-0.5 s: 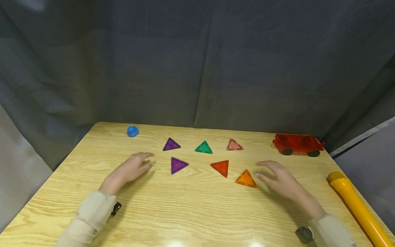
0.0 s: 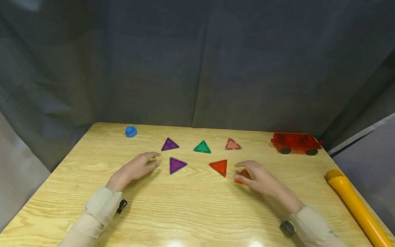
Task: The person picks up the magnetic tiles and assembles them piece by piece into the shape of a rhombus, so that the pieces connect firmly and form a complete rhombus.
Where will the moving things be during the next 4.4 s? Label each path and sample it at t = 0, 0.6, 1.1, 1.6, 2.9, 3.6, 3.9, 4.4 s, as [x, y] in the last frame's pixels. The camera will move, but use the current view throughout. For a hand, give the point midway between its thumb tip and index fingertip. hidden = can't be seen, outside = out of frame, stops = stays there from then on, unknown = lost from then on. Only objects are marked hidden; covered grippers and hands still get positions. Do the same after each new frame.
dark purple triangular tile: [170, 145] [170, 145] [170, 145] [170, 145] [167, 151] [166, 161] [165, 166] [164, 171]
purple triangular tile: [176, 165] [176, 165] [176, 165] [176, 165] [179, 171] [183, 178] [185, 182] [186, 183]
left hand: [166, 157] [171, 154] [172, 152] [173, 151] [172, 158] unknown
right hand: [240, 171] [214, 171] [198, 172] [190, 171] [193, 177] unknown

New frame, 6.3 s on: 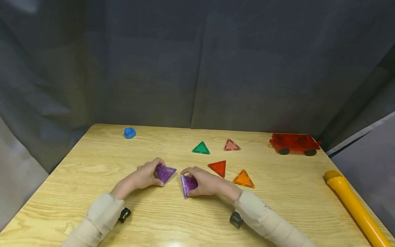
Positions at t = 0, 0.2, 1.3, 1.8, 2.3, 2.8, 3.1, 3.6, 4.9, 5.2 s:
dark purple triangular tile: [165, 173] [166, 173] [174, 179] [173, 180] [170, 185] stops
purple triangular tile: [188, 185] [189, 184] [185, 184] [184, 185] [182, 190] stops
green triangular tile: [201, 149] [201, 149] [201, 149] [201, 149] [201, 149] [201, 149] [201, 149] [201, 149] [197, 153] [192, 158]
left hand: [172, 174] [174, 173] [181, 180] [181, 181] [178, 184] stops
right hand: [190, 182] [192, 182] [191, 179] [193, 180] [192, 185] [190, 187] [190, 188] [192, 179] [204, 161] [200, 168]

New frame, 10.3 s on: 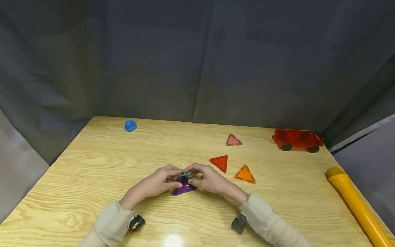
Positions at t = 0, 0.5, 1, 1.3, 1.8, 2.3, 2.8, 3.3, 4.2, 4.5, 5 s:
dark purple triangular tile: [180, 180] [180, 180] [179, 181] [178, 181] [177, 182] [178, 181] [172, 178] [167, 174] stops
purple triangular tile: [185, 187] [185, 188] [186, 187] [185, 186] [185, 186] [185, 186] [179, 183] [174, 178] stops
green triangular tile: [186, 176] [185, 175] [183, 175] [181, 174] [180, 175] [180, 175] [175, 172] [170, 168] stops
orange triangular tile: [245, 175] [245, 175] [245, 175] [245, 175] [245, 175] [245, 175] [245, 174] [245, 175] [228, 188] [219, 193] [203, 194]
left hand: [189, 175] [190, 177] [189, 178] [190, 177] [191, 177] [191, 177] [185, 173] [180, 169] stops
right hand: [192, 175] [192, 175] [194, 173] [193, 173] [217, 158] [241, 164] [249, 172] [250, 173] [236, 184] [228, 188] [213, 190]

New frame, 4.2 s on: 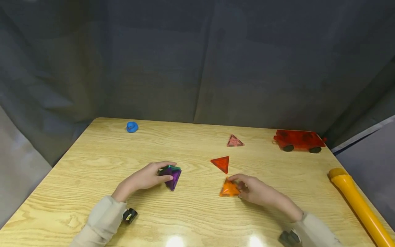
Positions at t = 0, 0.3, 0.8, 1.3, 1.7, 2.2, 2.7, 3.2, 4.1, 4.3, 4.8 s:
orange triangular tile: [230, 189] [220, 194] [205, 195] [200, 195] stops
red triangular tile: [222, 163] [222, 163] [222, 163] [222, 163] [222, 163] [222, 164] [228, 174] [229, 175] [227, 180] [225, 182] [219, 184]
left hand: [181, 168] [181, 169] [180, 169] [181, 166] [196, 175] [202, 200] [201, 203] [207, 188] stops
right hand: [238, 185] [230, 189] [215, 191] [210, 190] [226, 168] [230, 172] [236, 181] [237, 172] [233, 179] [232, 178] [228, 182]

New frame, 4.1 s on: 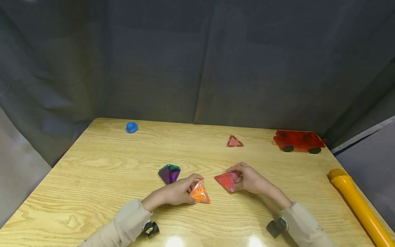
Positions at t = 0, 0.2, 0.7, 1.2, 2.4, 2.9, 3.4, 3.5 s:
red triangular tile: [226, 180] [224, 182] [219, 185] [213, 188] [211, 191] stops
right hand: [233, 179] [232, 179] [228, 182] [223, 186] [219, 189] [218, 186] [235, 155] [237, 151]

